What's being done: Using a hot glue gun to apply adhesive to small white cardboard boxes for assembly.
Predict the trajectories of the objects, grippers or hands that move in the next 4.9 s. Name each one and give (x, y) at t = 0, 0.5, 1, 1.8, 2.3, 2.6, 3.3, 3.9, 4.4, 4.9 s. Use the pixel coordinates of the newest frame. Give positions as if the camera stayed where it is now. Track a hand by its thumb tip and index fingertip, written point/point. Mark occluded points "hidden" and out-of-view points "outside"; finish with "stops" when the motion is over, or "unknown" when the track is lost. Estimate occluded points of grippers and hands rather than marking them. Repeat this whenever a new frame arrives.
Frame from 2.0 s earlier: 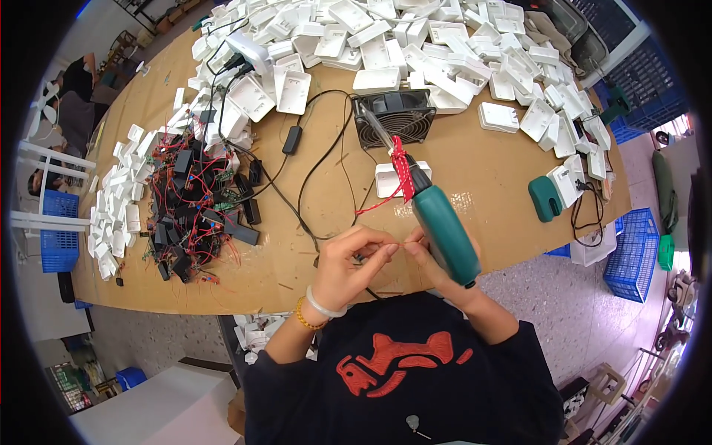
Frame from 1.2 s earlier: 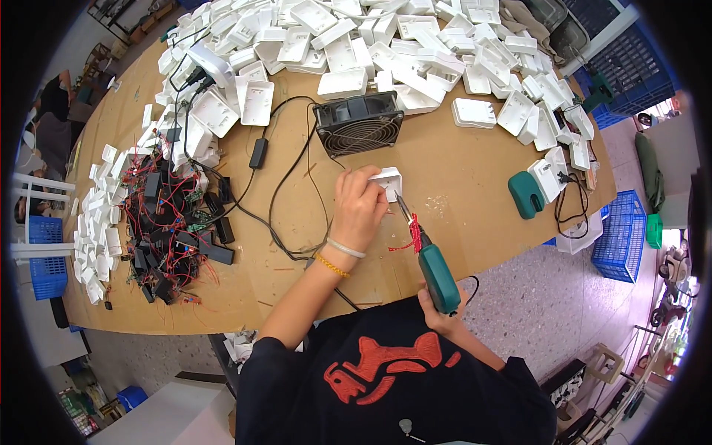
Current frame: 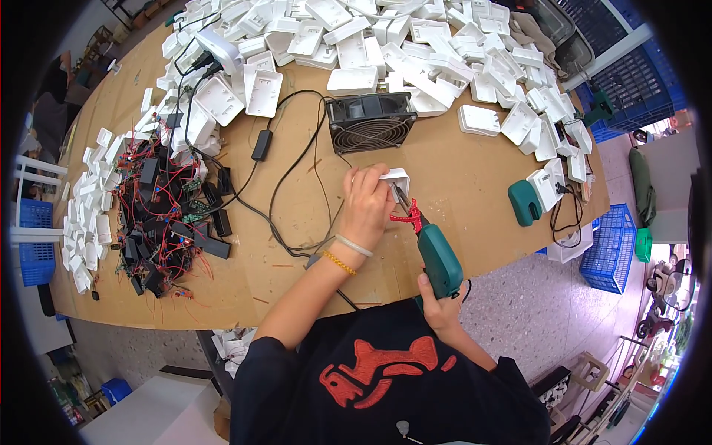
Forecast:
green soldering gun: (438, 258) (438, 257) (437, 259) (439, 263) (462, 284) (467, 287) (459, 285) (462, 280) (447, 264) (445, 255)
left hand: (389, 194)/(386, 191) (387, 194)/(387, 186) (387, 195)/(387, 185) (388, 195)/(386, 189) (387, 194)/(384, 193) (382, 216)/(383, 214) (385, 188)/(382, 187) (381, 189)/(386, 184) (387, 187)/(384, 186) (387, 189)/(385, 186)
right hand: (421, 278)/(425, 265) (420, 279)/(425, 265) (419, 274)/(424, 280) (421, 279)/(426, 284) (439, 301)/(437, 277) (443, 302)/(444, 278) (437, 301)/(434, 282) (438, 296)/(432, 286) (428, 280)/(433, 285) (428, 276)/(431, 256)

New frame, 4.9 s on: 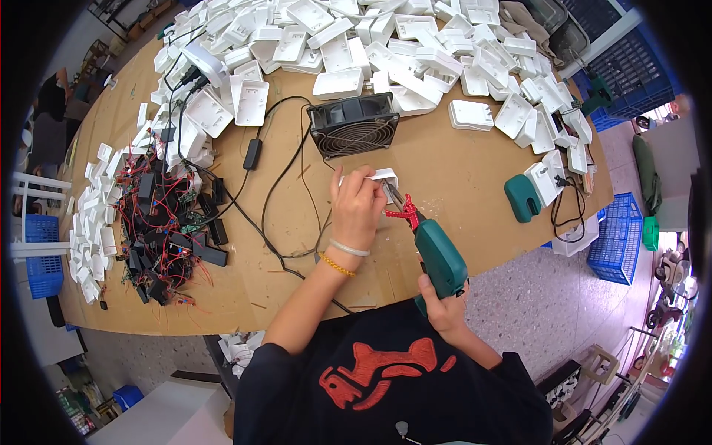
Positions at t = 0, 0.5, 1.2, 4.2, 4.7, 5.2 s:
green soldering gun: (439, 256) (448, 270) (438, 271) (455, 283) (473, 289) (493, 253)
white plastic case: (376, 186) (380, 190) (379, 196) (380, 197) (373, 203) (254, 351)
left hand: (378, 191)/(375, 189) (381, 198)/(378, 194) (385, 202)/(381, 201) (384, 200)/(381, 199) (368, 220)/(356, 188) (260, 370)/(250, 352)
right hand: (422, 278)/(425, 257) (427, 289)/(428, 288) (419, 286)/(423, 290) (431, 296)/(429, 294) (447, 303)/(453, 273) (472, 269)/(471, 246)

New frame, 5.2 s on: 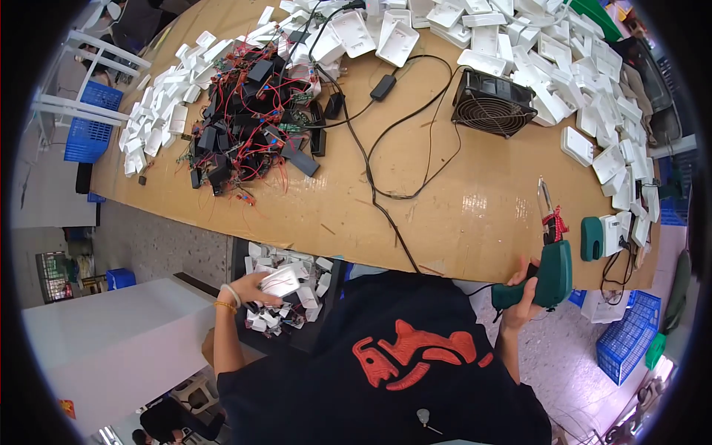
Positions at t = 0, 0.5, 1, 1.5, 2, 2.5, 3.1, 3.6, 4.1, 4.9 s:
white plastic case: hidden hidden (527, 159) (479, 160) (502, 153) (514, 173) (480, 165) (487, 183) stops
black module with red wires: (304, 164) (304, 164) (304, 164) (304, 164) (304, 164) (304, 164) (304, 164) (304, 164) (304, 164) (339, 181)
left hand: (281, 301)/(277, 280) (473, 213)/(474, 209) (515, 180)/(518, 177) (471, 176)/(492, 162) (484, 167)/(470, 150) (495, 189)/(501, 158) (465, 151)/(462, 147) (484, 180)/(485, 158) (301, 166)/(278, 166) (396, 175)/(396, 167)

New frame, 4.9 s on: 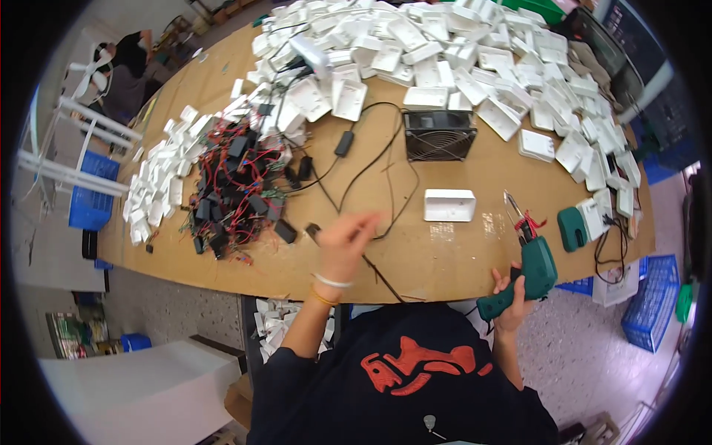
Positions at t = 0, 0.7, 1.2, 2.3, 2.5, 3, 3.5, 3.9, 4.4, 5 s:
green soldering gun: (537, 267) (531, 268) (492, 299) (486, 279) (488, 277) (486, 279) (485, 278) (486, 279) (492, 290) (491, 278)
black module with red wires: (314, 233) (371, 230) stops
left hand: (365, 219)/(364, 211) (442, 221)/(440, 219) (451, 211)/(449, 207) stops
right hand: (522, 276)/(515, 261) (514, 278)/(510, 263) (470, 307)/(475, 300) (468, 290)/(472, 295) (469, 289)/(473, 292) (468, 289)/(472, 292) (467, 289)/(472, 295) (467, 290)/(472, 294) (473, 296)/(474, 303) (470, 294)/(474, 280)

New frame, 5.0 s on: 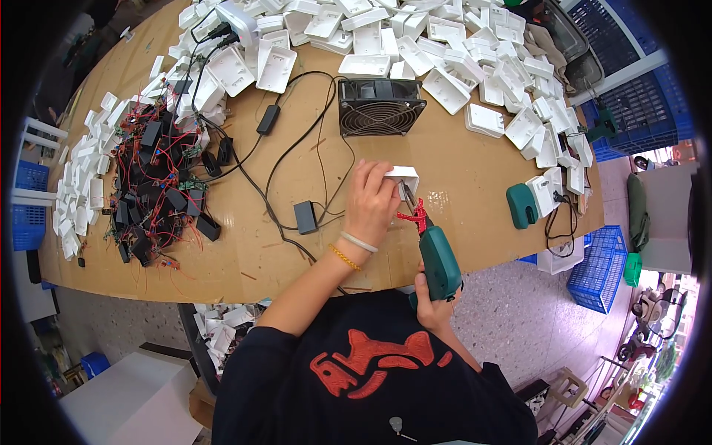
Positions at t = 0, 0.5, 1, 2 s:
green soldering gun: (439, 260) (437, 261) (442, 267) (459, 286)
left hand: (394, 191)/(392, 183) (393, 190)/(392, 182) (394, 191)/(391, 184) (390, 207)/(394, 203)
right hand: (419, 279)/(421, 263) (416, 278)/(422, 264) (422, 280)/(424, 284) (433, 295)/(439, 271)

